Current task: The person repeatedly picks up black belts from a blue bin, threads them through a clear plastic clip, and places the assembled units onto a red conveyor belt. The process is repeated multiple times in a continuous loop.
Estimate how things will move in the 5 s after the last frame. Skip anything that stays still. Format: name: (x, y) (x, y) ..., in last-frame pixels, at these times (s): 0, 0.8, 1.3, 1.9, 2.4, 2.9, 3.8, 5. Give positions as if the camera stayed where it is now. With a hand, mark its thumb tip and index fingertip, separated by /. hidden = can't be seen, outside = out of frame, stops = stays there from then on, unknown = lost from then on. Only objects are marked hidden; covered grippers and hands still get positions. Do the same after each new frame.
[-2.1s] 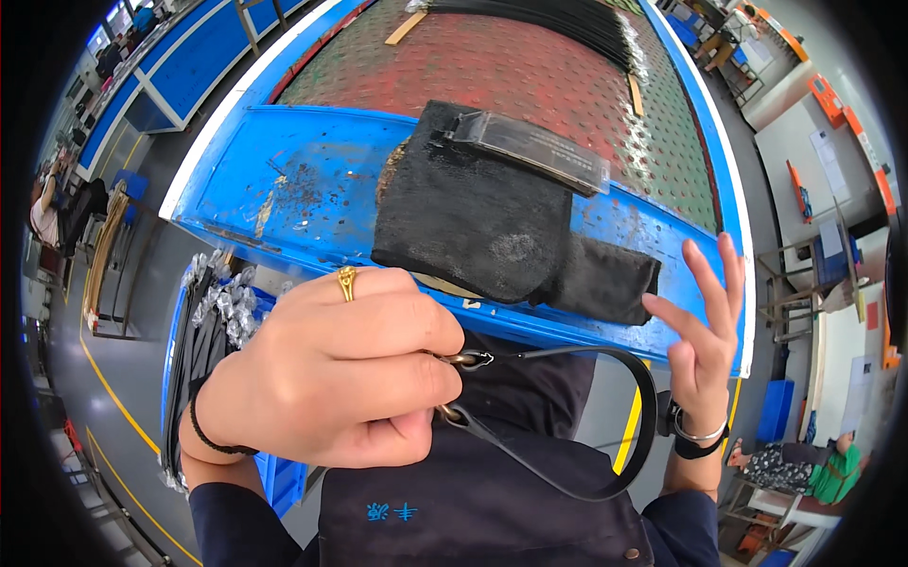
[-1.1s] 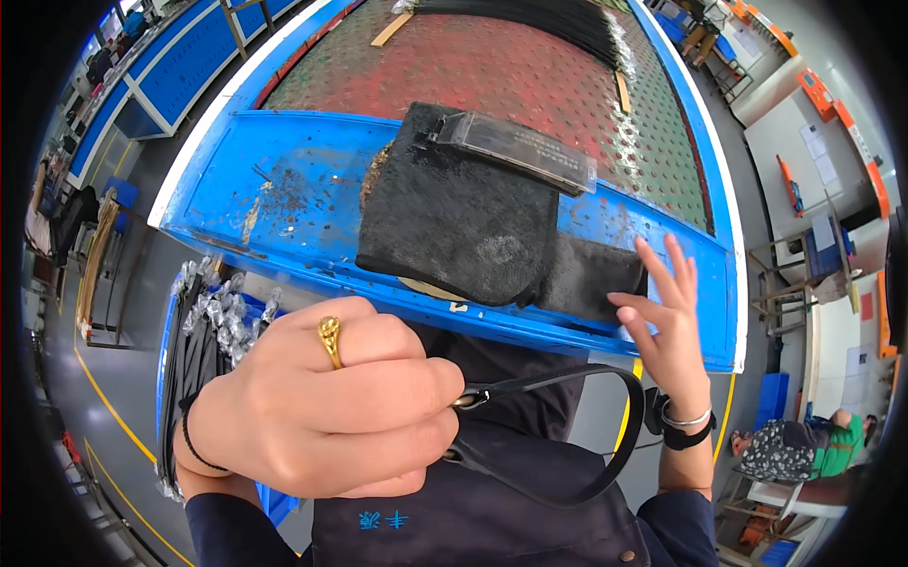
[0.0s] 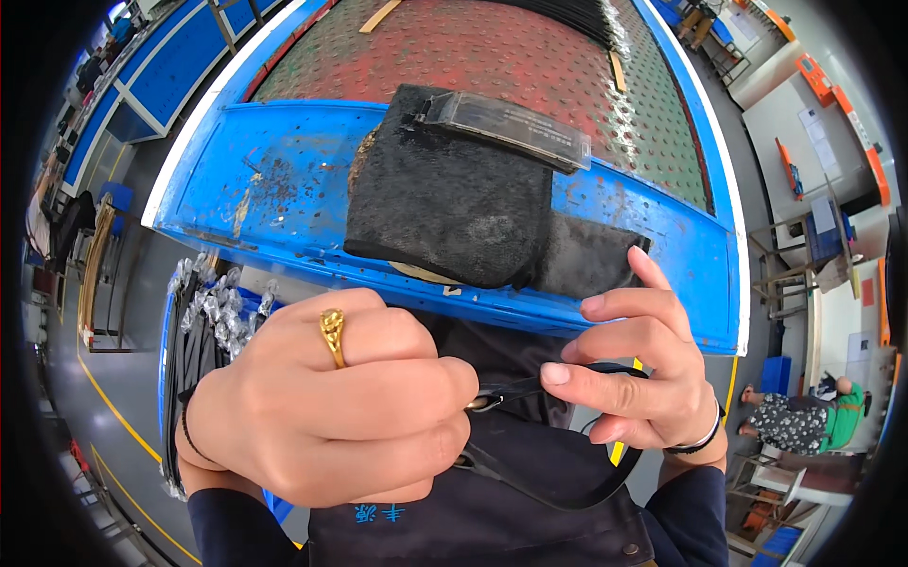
black leather strap with metal clasps: (636, 374) outside outside outside (588, 81) (631, 142) (659, 112) outside
clear plastic edge-paint applicator box: (508, 130) (508, 130) (508, 130) (556, 126) (705, 304) (670, 341) (676, 349) (510, 138)
left hand: (431, 429)/(444, 426) (235, 215)/(253, 213) (210, 286)/(227, 284) (178, 263)/(190, 257) (368, 298)/(373, 277) (423, 341)/(458, 326) (403, 355)/(452, 345) (183, 249)/(200, 247)
right hand: (583, 459)/(544, 378) (588, 309)/(600, 273) (600, 229)/(612, 167) (620, 147)/(627, 121) (811, 354)/(795, 228) (768, 384)/(777, 251) (795, 372)/(772, 233) (582, 160)/(585, 124)

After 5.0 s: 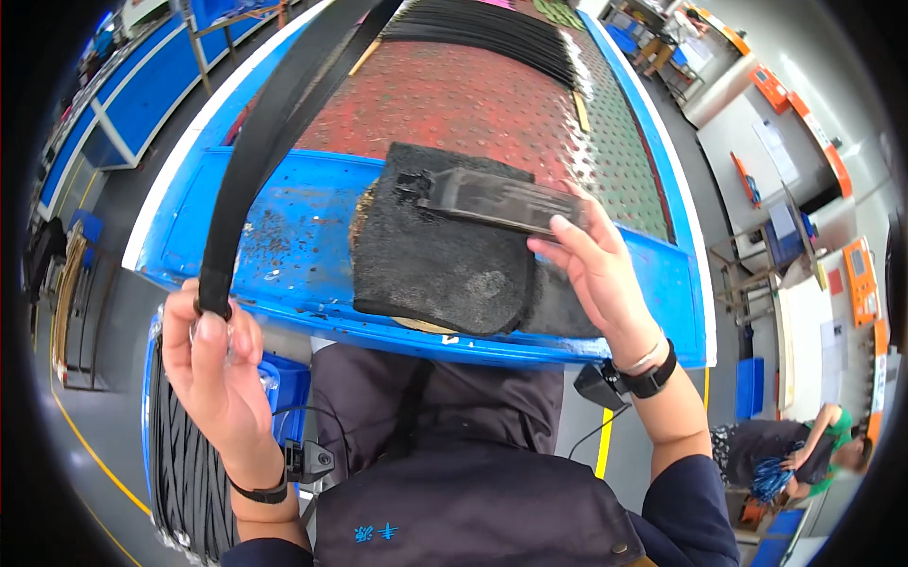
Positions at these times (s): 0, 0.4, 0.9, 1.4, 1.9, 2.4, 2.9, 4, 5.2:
black leather strap with metal clasps: (355, 11) (517, 47) (596, 50) (612, 55) (584, 108) (669, 244) (648, 176) (679, 213) (773, 164)
left hand: (203, 311)/(216, 308) (354, 344)/(329, 336) (455, 385)/(466, 376) (457, 391)/(478, 388) (432, 362)/(423, 346) (487, 407)/(496, 396) (464, 405)/(479, 393) (475, 430)/(497, 421) (598, 362)/(625, 350)
right hand: (562, 217)/(562, 180) (566, 335)/(567, 311) (512, 452)/(502, 406) (514, 442)/(502, 391) (578, 347)/(577, 323) (583, 454)/(573, 395) (586, 364)/(581, 338) (600, 460)/(569, 387) (608, 394)/(597, 356)

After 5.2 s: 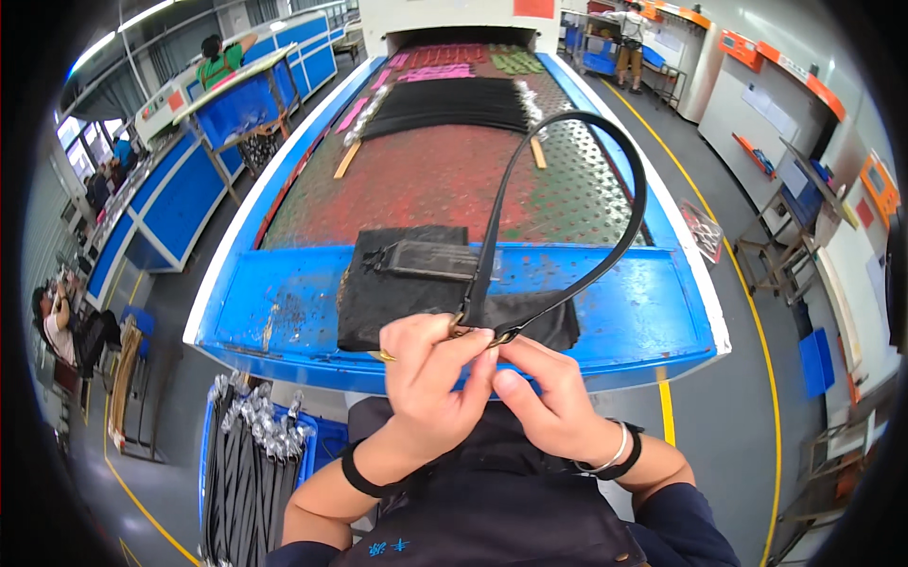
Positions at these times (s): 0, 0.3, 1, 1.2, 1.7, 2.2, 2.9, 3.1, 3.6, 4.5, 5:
black leather strap with metal clasps: (603, 122) (706, 113) (566, 174) (477, 191) (401, 92) (438, 114) (442, 125) stops
left hand: (483, 352)/(484, 334) (567, 372)/(592, 324) (326, 201)/(342, 195) (254, 213)/(254, 186) (268, 138)/(264, 139) (349, 139)/(352, 140) (351, 145)/(352, 144) (352, 145)/(352, 145) (353, 146)/(352, 146) (352, 144)/(352, 146) (349, 144)/(348, 140)
right hand: (496, 378)/(488, 350) (576, 354)/(571, 336) (715, 309)/(717, 312) (708, 271)/(710, 269) (582, 109)/(587, 110) (542, 123)/(547, 126) (536, 135)/(539, 137) (537, 137)/(541, 137) (544, 141)/(547, 142) stops

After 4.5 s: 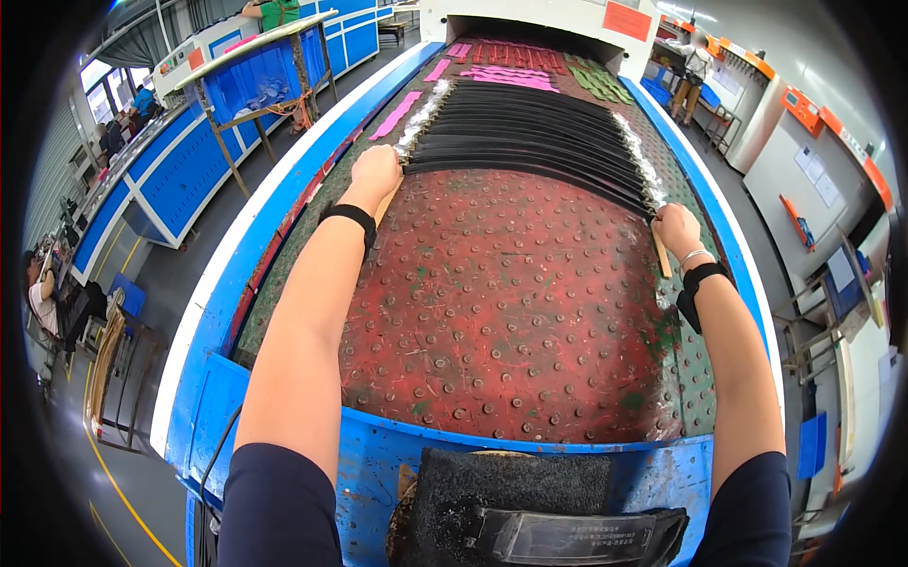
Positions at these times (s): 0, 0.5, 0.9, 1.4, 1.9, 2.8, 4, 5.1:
left hand: (392, 167)/(391, 167) (387, 166)/(386, 159) (352, 153)/(339, 127) (76, 216)/(108, 170) outside outside outside outside
right hand: (660, 223)/(662, 223) (659, 224)/(662, 223) (693, 221)/(696, 223) (761, 332)/(764, 319) (699, 555)/(700, 553) outside outside outside

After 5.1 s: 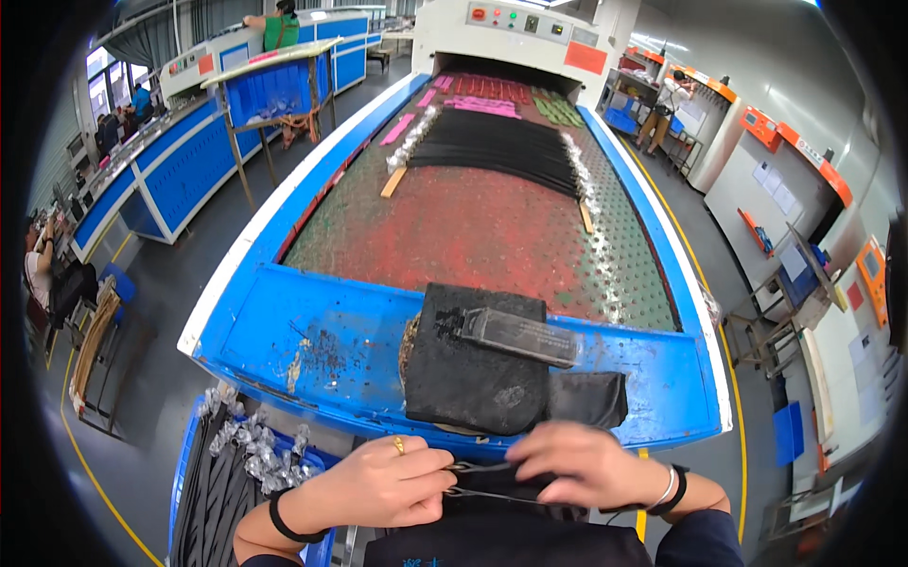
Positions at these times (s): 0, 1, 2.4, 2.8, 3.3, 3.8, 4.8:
black leather strap with metal clasps: (518, 498) (520, 484) (560, 448) (533, 480) (628, 428) (594, 465) (653, 400)
clear plastic edge-paint applicator box: (518, 336) (611, 439) (648, 443) (626, 444) (693, 376) (523, 333) (524, 338)
left hand: (434, 487)/(446, 479) (442, 479)/(469, 472) (480, 487)/(501, 474) (505, 490)/(503, 474) (472, 491)/(484, 479) (399, 512)/(415, 496) (520, 485)/(532, 465)
right hand: (544, 486)/(538, 462) (684, 440)/(685, 362) (713, 448)/(714, 377) (696, 451)/(694, 370) (757, 400)/(753, 341) (572, 338)/(571, 309) (566, 533)/(561, 474)

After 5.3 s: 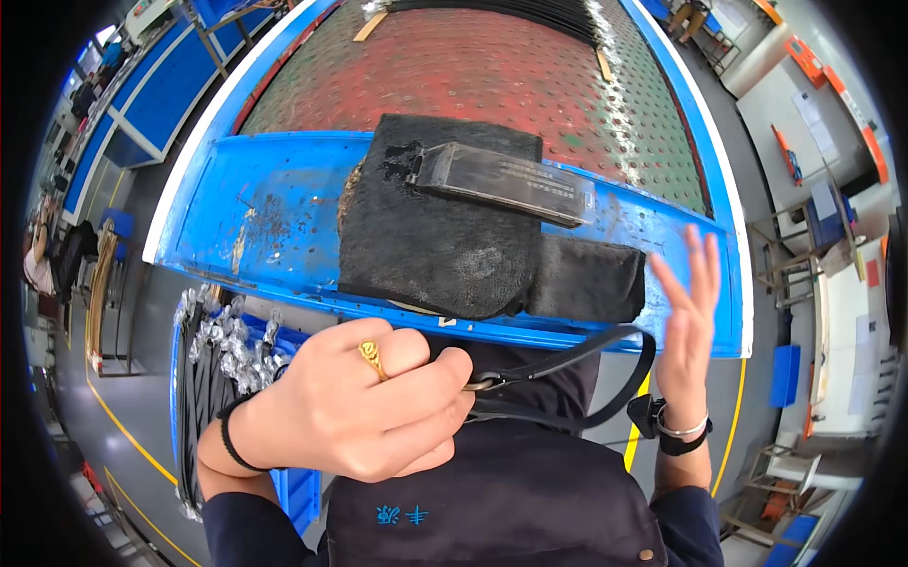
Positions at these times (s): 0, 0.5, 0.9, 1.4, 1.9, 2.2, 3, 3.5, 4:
black leather strap with metal clasps: (648, 340) (632, 375) (617, 407) (623, 400) (634, 393) (635, 380) (640, 405) (642, 377) (598, 338)
left hand: (435, 411)/(455, 392) (450, 438)/(471, 412) (442, 437)/(465, 415) (371, 412)/(419, 405) (389, 423)/(437, 416) (399, 427)/(429, 415) (431, 441)/(448, 426) (357, 410)/(402, 396) (355, 420)/(384, 410)
right hand: (670, 309)/(651, 266) (606, 503)/(558, 398) (634, 428)/(574, 336) (638, 381)/(618, 324) (624, 499)/(586, 406) (621, 305)/(616, 282) (594, 478)/(557, 388) (608, 309)/(614, 274) (581, 463)/(563, 368)

